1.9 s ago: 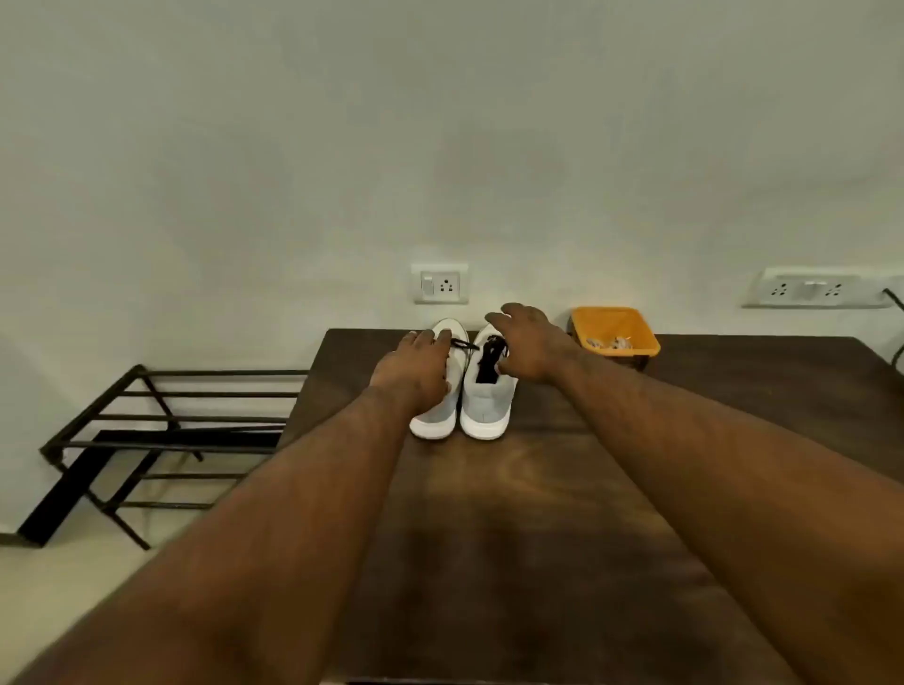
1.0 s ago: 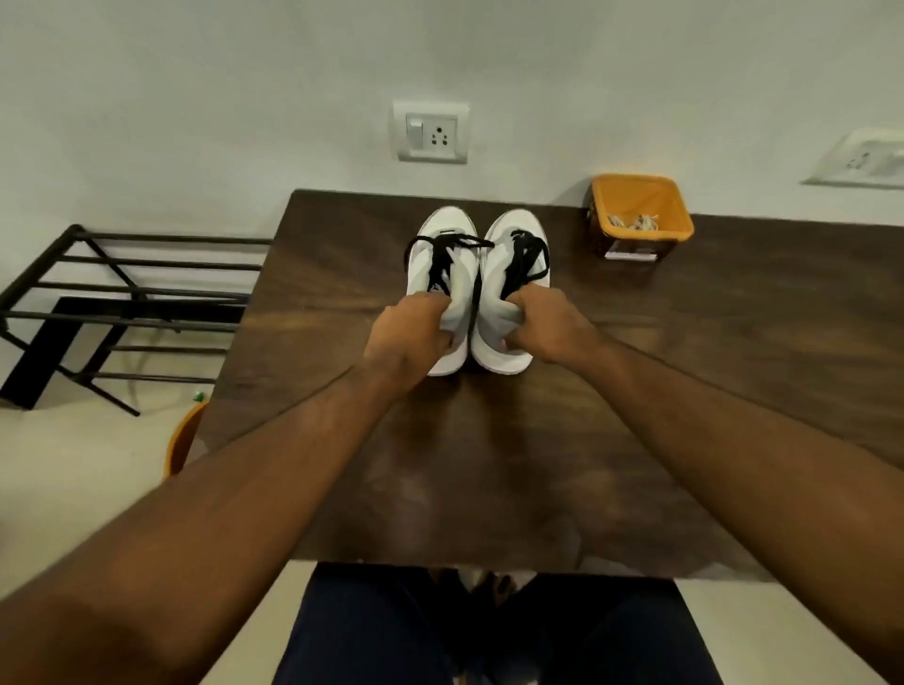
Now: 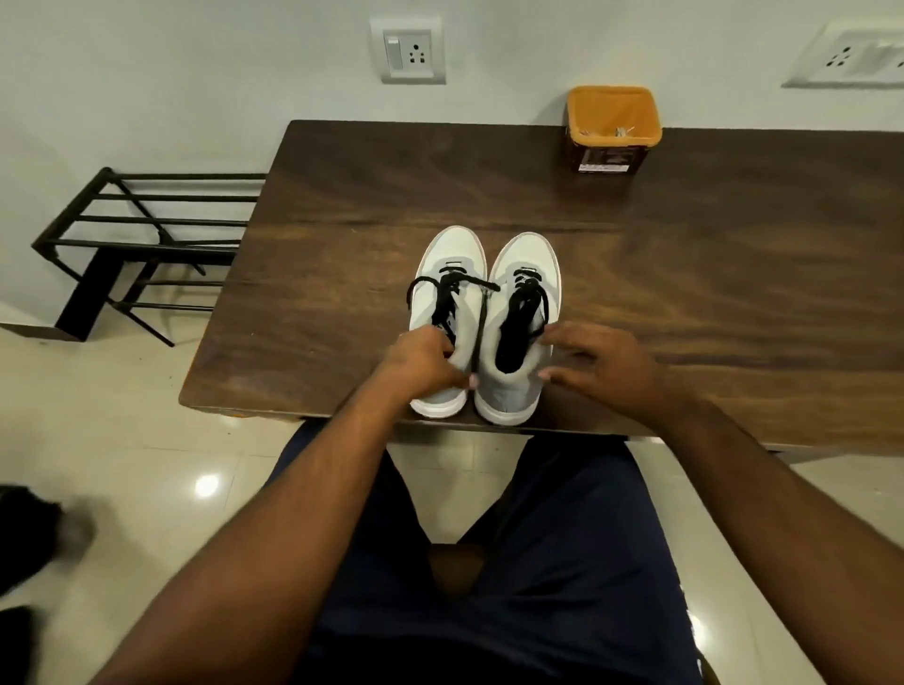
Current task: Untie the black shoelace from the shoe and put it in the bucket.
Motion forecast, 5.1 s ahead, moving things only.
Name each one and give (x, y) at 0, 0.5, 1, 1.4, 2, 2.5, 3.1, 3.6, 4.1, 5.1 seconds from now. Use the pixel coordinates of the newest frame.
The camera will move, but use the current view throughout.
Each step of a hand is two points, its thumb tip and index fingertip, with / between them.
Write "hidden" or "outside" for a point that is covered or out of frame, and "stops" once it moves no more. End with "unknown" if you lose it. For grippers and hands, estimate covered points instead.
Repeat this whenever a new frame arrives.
white and grey sneaker: (446, 318) (448, 293) (449, 274) (476, 295) (485, 338) stops
white and grey sneaker: (517, 328) (502, 337) (443, 346) (428, 338) (411, 327) stops
black shoelace: (448, 294) (448, 276) (459, 270) (473, 284) (483, 320) (490, 325) (495, 322) (495, 323) stops
left hand: (473, 380)/(441, 373) (463, 336)/(449, 331) (377, 274)/(402, 236) (388, 286)/(367, 264) (436, 304)/(431, 271) (461, 302)/(473, 282) (465, 307)/(468, 285) (468, 304)/(469, 288) stops
right hand: (543, 377)/(543, 344) (525, 346)/(526, 327) (468, 328)/(489, 262) (476, 310)/(498, 303) (476, 350)/(497, 354) (509, 334)/(506, 339) (559, 339)/(570, 311) (542, 317)/(536, 319) (544, 302)/(559, 273) (482, 306)/(487, 305)

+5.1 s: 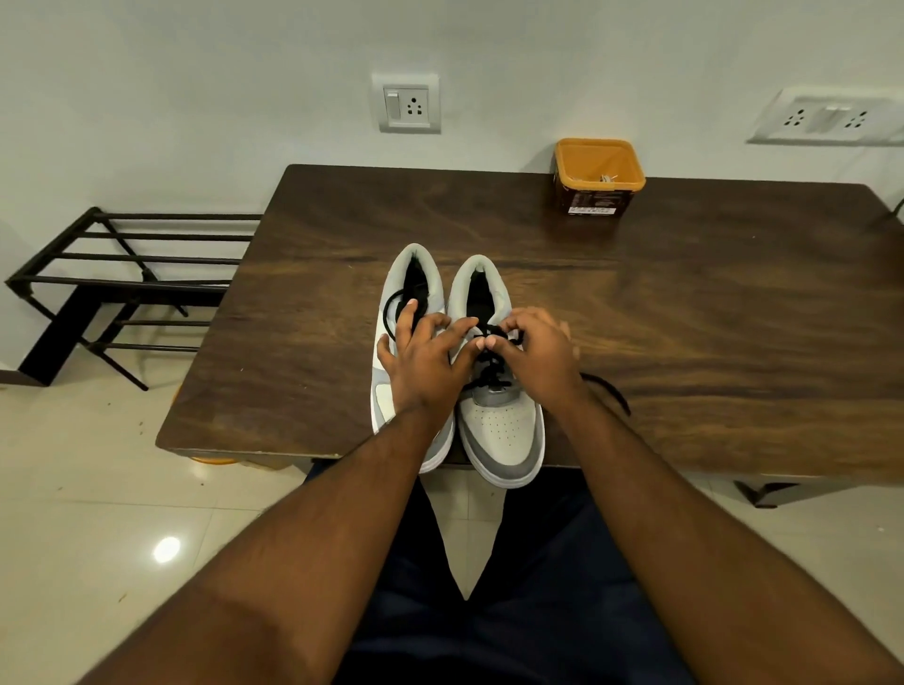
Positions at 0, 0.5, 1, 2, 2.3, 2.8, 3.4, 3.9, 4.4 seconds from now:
white and grey sneaker: (494, 373) (495, 374) (496, 374) (499, 390) (500, 393) (500, 393) (493, 393) stops
left hand: (478, 337)/(471, 321) (467, 334)/(472, 320) (480, 335)/(474, 324) (419, 324)/(415, 312) (346, 309)/(320, 298) (403, 325)/(397, 290) (487, 384)/(474, 343) (478, 382)/(463, 346) (479, 384)/(464, 352)
right hand: (488, 336)/(493, 335) (564, 291)/(567, 309) (533, 328)/(527, 317) (527, 318)/(533, 302) (582, 282)/(593, 271) (536, 340)/(529, 315) (500, 358)/(501, 364) (497, 358)/(498, 341) (532, 342)/(526, 346)

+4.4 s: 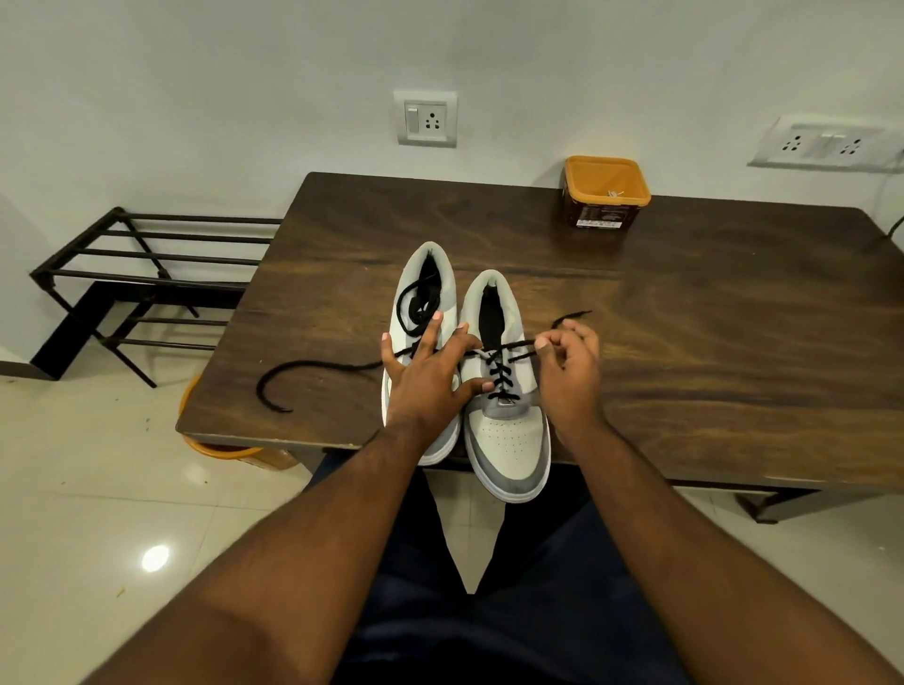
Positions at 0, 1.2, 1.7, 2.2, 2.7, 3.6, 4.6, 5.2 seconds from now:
black shoelace: (500, 364) (500, 369) (502, 361) (502, 365) (522, 355) (530, 354) (554, 359) (549, 362)
left hand: (492, 379)/(477, 348) (491, 377)/(478, 340) (492, 377)/(479, 341) (491, 378)/(478, 340) (493, 377)/(479, 342) (492, 378)/(478, 343) (507, 349)/(505, 349) (501, 344)/(502, 355)
right hand: (542, 340)/(537, 344) (495, 342)/(495, 345) (542, 321)/(536, 324) (503, 351)/(491, 340) (581, 322)/(585, 303) (594, 316)/(586, 314) (489, 372)/(517, 350) (492, 377)/(509, 355)

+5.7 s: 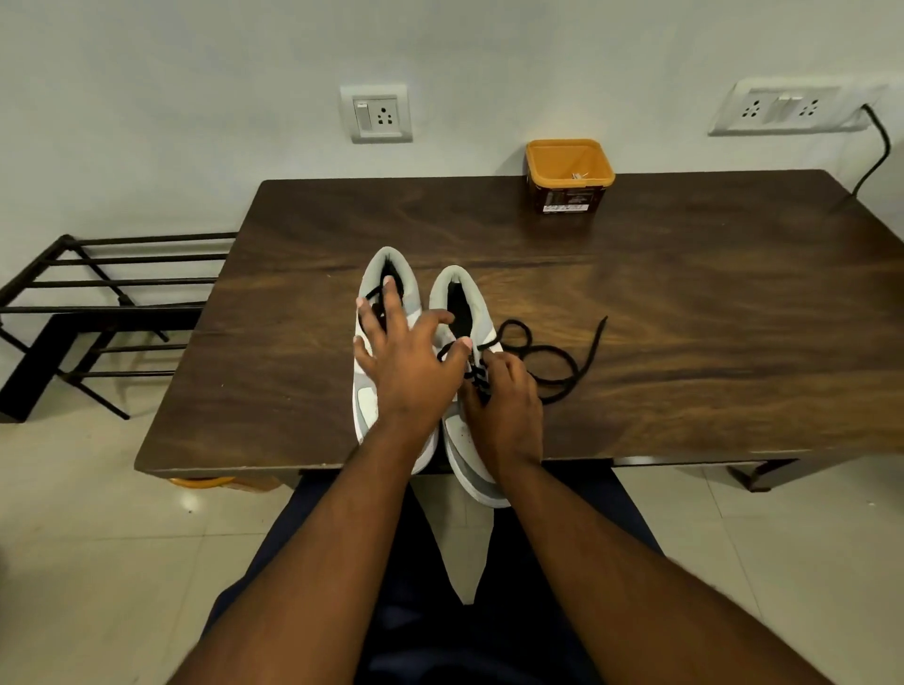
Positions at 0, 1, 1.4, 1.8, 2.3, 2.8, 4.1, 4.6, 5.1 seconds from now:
black shoelace: (503, 359) (485, 365) (476, 362) (480, 364) (475, 364) (478, 362) (471, 380) (473, 367) (482, 361)
left hand: (466, 338)/(458, 327) (464, 335)/(470, 341) (406, 317)/(390, 300) (476, 341)/(465, 346) (424, 318)/(414, 304) (461, 330)/(465, 330) (469, 388)/(437, 344) (473, 387)/(439, 349) (472, 387)/(442, 352)
right hand: (464, 381)/(480, 357) (465, 381)/(482, 357) (461, 380)/(483, 357) (463, 381)/(480, 356) (460, 380)/(482, 357) (464, 381)/(481, 357) (457, 356)/(454, 362) (490, 342)/(482, 335) (534, 317)/(529, 320)

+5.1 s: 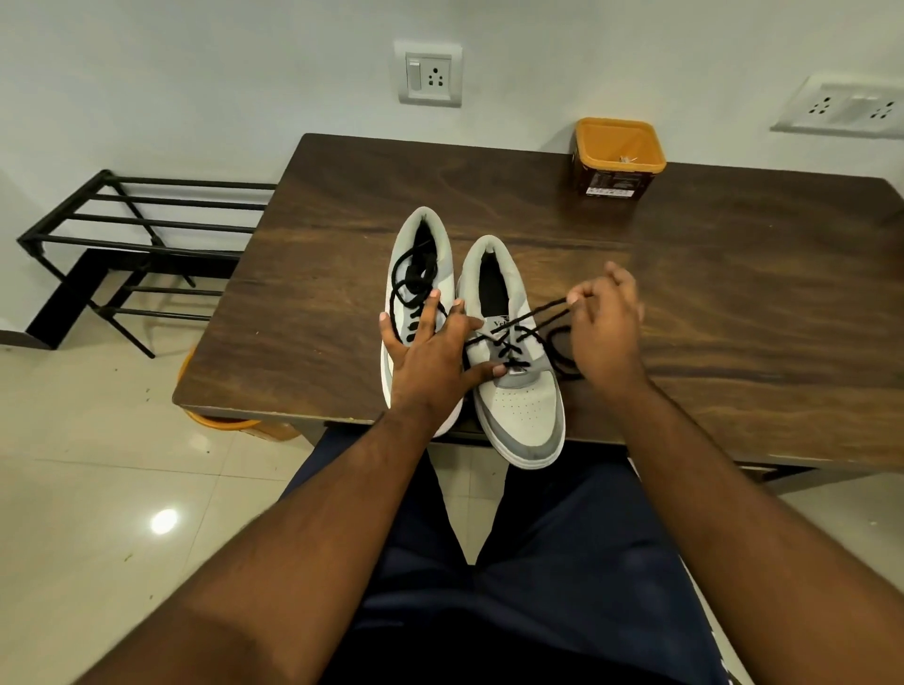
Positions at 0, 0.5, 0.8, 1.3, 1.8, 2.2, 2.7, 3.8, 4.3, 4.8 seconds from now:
black shoelace: (516, 336) (514, 336) (523, 336) (532, 335) (547, 339) (567, 341) (562, 338) (535, 333) (546, 339) (534, 334)
left hand: (503, 361)/(476, 323) (503, 361)/(477, 321) (503, 363)/(481, 321) (504, 365)/(483, 321) (504, 353)/(489, 325) (526, 332)/(510, 339) (520, 315)/(513, 313) (441, 282)/(454, 280) (516, 314)/(518, 325) (518, 321)/(511, 321)
right hand: (574, 298)/(568, 301) (542, 292)/(541, 295) (571, 283)/(571, 264) (609, 270)/(595, 262) (530, 341)/(541, 307) (488, 358)/(545, 319) (490, 356)/(548, 322) (482, 356)/(545, 320) (491, 356)/(546, 322) (491, 356)/(546, 322)

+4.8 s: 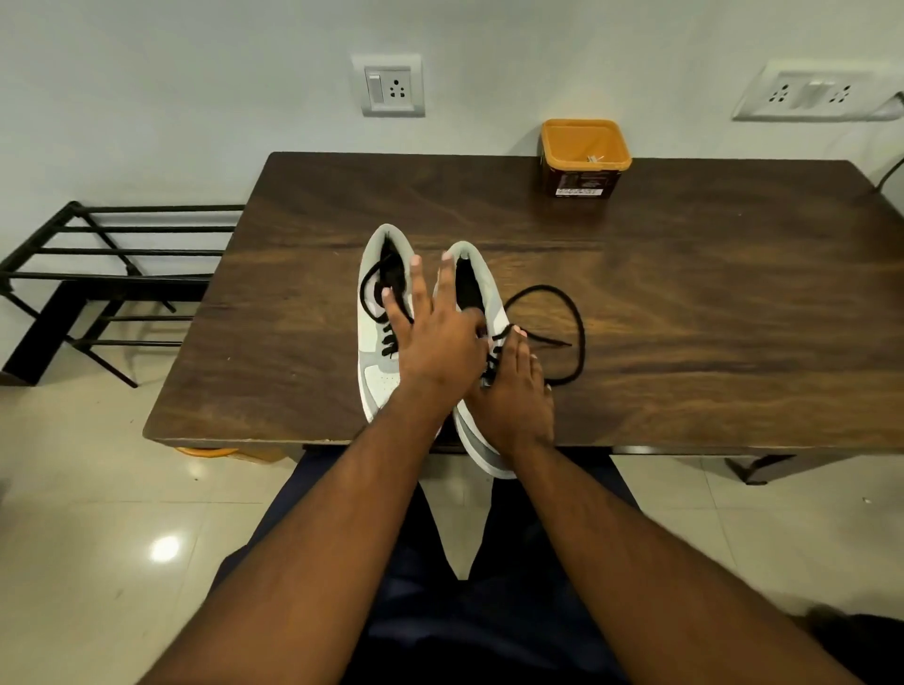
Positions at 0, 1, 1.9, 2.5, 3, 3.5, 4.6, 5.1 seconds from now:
black shoelace: (504, 342) (501, 343) (484, 356) (474, 354) (484, 356) (487, 353) (488, 348) (490, 344)
left hand: (487, 331)/(481, 331) (492, 335)/(488, 347) (469, 357)/(481, 305) (483, 372)/(451, 335) (488, 375)/(450, 334) stops
right hand: (464, 367)/(518, 328) (463, 369)/(519, 328) (465, 360)/(519, 326) (471, 371)/(471, 350) (496, 356)/(497, 364) (483, 351)/(489, 337) (510, 336)/(514, 303) (535, 297)/(528, 301)

